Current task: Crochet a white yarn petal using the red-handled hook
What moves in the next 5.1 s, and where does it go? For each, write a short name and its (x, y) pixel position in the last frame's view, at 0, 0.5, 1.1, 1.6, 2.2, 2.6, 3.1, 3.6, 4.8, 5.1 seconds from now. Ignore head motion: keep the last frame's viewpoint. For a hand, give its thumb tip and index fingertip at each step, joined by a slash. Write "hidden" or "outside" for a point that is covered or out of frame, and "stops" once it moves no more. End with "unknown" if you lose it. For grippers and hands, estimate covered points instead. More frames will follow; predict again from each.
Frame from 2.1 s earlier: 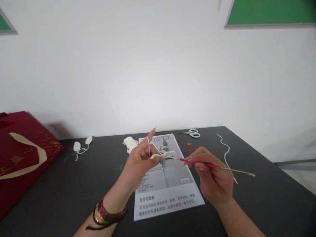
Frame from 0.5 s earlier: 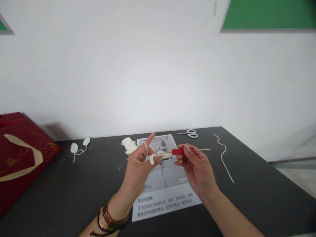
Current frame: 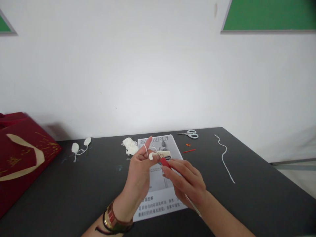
red-handled crochet hook: (172, 170) (188, 158) (192, 158) (181, 151) (174, 168) (187, 157) (192, 158) (190, 159) (175, 152) (178, 151)
white crocheted petal in progress: (160, 154) (156, 156) (155, 165) (160, 157) (160, 154) (156, 158) (154, 167) (153, 177) (162, 160) (163, 158)
left hand: (160, 154)/(152, 137) (157, 156)/(155, 136) (155, 167)/(159, 145) (162, 159)/(159, 141) (163, 155)/(157, 138) (156, 160)/(158, 138) (150, 170)/(161, 144) (152, 177)/(164, 156) (165, 157)/(163, 154) (164, 156)/(161, 141)
right hand: (172, 177)/(164, 170) (186, 157)/(181, 155) (193, 156)/(186, 158) (184, 146)/(179, 146) (175, 170)/(167, 164) (185, 156)/(181, 155) (193, 156)/(187, 158) (193, 154)/(188, 158) (179, 147)/(175, 149) (180, 147)/(176, 149)

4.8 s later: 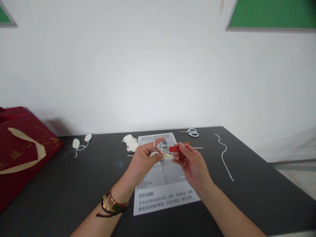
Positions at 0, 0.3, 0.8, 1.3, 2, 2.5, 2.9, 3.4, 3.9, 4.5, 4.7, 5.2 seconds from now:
red-handled crochet hook: (177, 149) (179, 148) (180, 158) (181, 150) (191, 153) (194, 157) (191, 153) (178, 148) (175, 148) (185, 148) (186, 147) (184, 149)
white crocheted petal in progress: (164, 156) (165, 155) (165, 149) (168, 162) (167, 169) (165, 168) (166, 168) (162, 155) (162, 152) (176, 156) (176, 156) (171, 155)
left hand: (167, 154)/(165, 151) (166, 152)/(163, 138) (163, 149)/(161, 136) (166, 162)/(166, 142) (166, 169)/(168, 149) (166, 166)/(166, 149) (166, 166)/(166, 147) (169, 156)/(167, 143) (170, 152)/(160, 135) (152, 159)/(152, 166) (153, 160)/(146, 172) (168, 154)/(162, 132)
right hand: (181, 144)/(176, 146) (182, 144)/(178, 146) (177, 158)/(172, 154) (186, 143)/(182, 148) (194, 147)/(189, 154) (193, 153)/(187, 159) (192, 147)/(187, 153) (183, 143)/(178, 145) (173, 150)/(174, 146) (184, 149)/(184, 147) (185, 148)/(185, 147) (177, 151)/(178, 149)

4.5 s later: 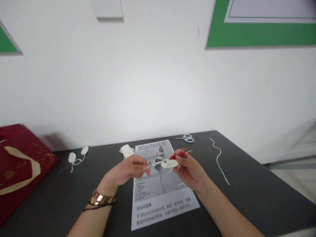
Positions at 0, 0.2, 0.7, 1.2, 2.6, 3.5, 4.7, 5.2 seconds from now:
red-handled crochet hook: (177, 155) (178, 155) (176, 157) (172, 156) (183, 158) (182, 172) (177, 170) (176, 182)
white crocheted petal in progress: (169, 164) (169, 164) (165, 164) (164, 164) (161, 173) (159, 166) (160, 157) (160, 159)
left hand: (147, 168)/(147, 175) (148, 170)/(141, 182) (162, 163)/(156, 142) (160, 162)/(156, 143) (157, 167)/(158, 168) (157, 163)/(156, 154) (154, 157)/(147, 140) (154, 158)/(143, 137)
right hand: (176, 157)/(176, 154) (176, 156)/(177, 154) (169, 159)/(171, 157) (174, 151)/(171, 153) (182, 157)/(180, 161) (175, 173)/(170, 171) (172, 170)/(167, 166) (172, 181)/(165, 173)

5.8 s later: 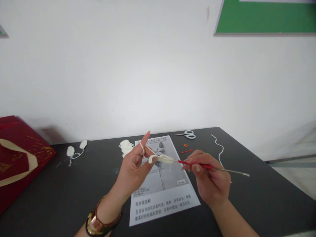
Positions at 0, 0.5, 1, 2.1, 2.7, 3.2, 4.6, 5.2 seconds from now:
red-handled crochet hook: (198, 165) (183, 151) (180, 152) (175, 170) (189, 159) (191, 160) (182, 157) (187, 155)
white crocheted petal in progress: (163, 159) (165, 157) (160, 158) (160, 153) (155, 156) (153, 166) (159, 155) (153, 161)
left hand: (157, 157)/(149, 132) (157, 156)/(152, 134) (158, 157)/(152, 133) (158, 153)/(152, 137) (152, 153)/(150, 135) (152, 163)/(155, 143) (157, 154)/(156, 139) (151, 159)/(153, 143)
right hand: (194, 165)/(189, 163) (186, 144)/(183, 149) (181, 146)/(179, 150) (175, 172)/(168, 167) (185, 160)/(182, 158) (189, 161)/(186, 160) (178, 159)/(175, 155) (187, 155)/(183, 153)

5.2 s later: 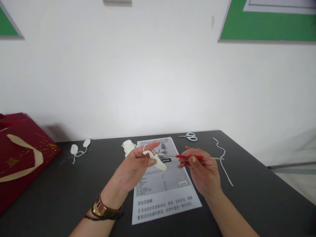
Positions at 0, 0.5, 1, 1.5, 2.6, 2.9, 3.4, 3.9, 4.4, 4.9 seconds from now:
red-handled crochet hook: (190, 157) (189, 156) (179, 155) (178, 154) (185, 156) (192, 156) (194, 156) stops
white crocheted petal in progress: (157, 161) (158, 167) (169, 164) (169, 161) (163, 167) (163, 165) (164, 166) (162, 166) stops
left hand: (155, 160)/(158, 144) (158, 167)/(161, 151) (168, 164)/(168, 150) (168, 160)/(166, 145) (165, 162)/(165, 153) (164, 161)/(165, 155) (166, 161)/(165, 156) (165, 162)/(165, 150) (161, 157)/(166, 153) (160, 155)/(165, 155)
right hand: (190, 157)/(187, 155) (191, 152)/(187, 153) (181, 150)/(178, 151) (182, 150)/(177, 150) (188, 150)/(184, 153) (194, 150)/(192, 154) (197, 151)/(194, 154) stops

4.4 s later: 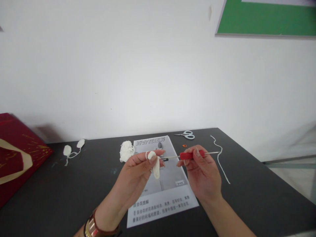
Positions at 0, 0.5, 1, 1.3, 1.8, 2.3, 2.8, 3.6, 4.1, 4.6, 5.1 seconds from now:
red-handled crochet hook: (192, 155) (192, 156) (191, 156) (191, 156) (188, 155) (185, 155) stops
white crocheted petal in progress: (156, 165) (155, 166) (155, 166) (155, 166) (155, 164) (155, 163) (155, 162) (157, 161) (152, 161) stops
left hand: (156, 157)/(161, 152) (156, 155)/(161, 154) (155, 155)/(161, 153) (155, 154)/(161, 153) (154, 153)/(160, 153) (152, 154)/(158, 151) (153, 152)/(159, 149) (157, 157)/(157, 150) (151, 153)/(156, 148) stops
right hand: (195, 149)/(192, 152) (195, 150)/(192, 153) (195, 151)/(191, 154) (195, 151)/(190, 153) (191, 150)/(187, 153) (188, 151)/(184, 152) (187, 152)/(183, 151) (187, 151)/(184, 150) (188, 151)/(184, 151) stops

